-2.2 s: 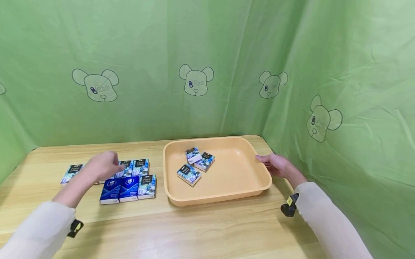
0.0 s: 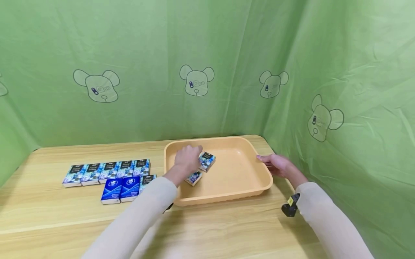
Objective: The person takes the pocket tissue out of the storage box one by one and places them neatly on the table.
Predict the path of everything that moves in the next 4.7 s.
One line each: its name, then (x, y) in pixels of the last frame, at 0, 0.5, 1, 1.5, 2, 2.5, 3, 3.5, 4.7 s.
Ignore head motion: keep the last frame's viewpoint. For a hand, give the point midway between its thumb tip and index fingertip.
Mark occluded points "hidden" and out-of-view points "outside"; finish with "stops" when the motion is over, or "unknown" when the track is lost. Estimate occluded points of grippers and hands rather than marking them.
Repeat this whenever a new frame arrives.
blue floral pocket tissue pack: (195, 154) (195, 157) (194, 161) (195, 160) (195, 161) (176, 154) (133, 150) (100, 161) hidden
left hand: (209, 156) (207, 153) (203, 162) (205, 162) (205, 159) (187, 147) (146, 144) (113, 156) unknown

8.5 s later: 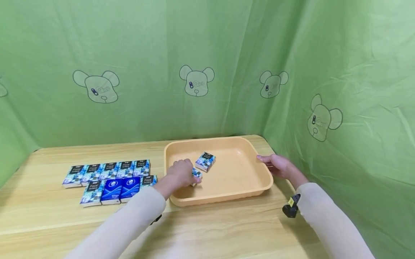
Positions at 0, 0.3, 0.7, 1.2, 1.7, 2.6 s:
blue floral pocket tissue pack: (192, 174) (194, 176) (193, 176) (195, 177) (192, 173) (169, 153)
left hand: (205, 175) (206, 177) (205, 178) (203, 179) (201, 174) (177, 157)

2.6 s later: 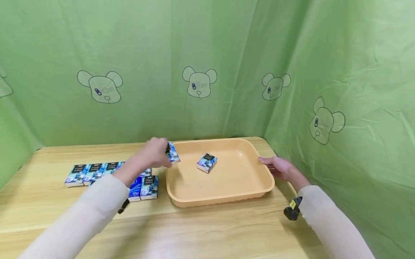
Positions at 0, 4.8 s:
blue floral pocket tissue pack: (171, 153) (75, 194)

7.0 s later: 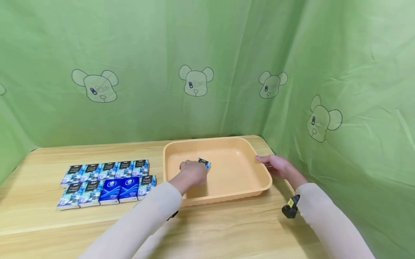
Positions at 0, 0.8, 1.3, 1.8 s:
blue floral pocket tissue pack: (202, 166) (204, 173) (200, 177) (189, 162)
left hand: (209, 177) (214, 173) (213, 173) (200, 161)

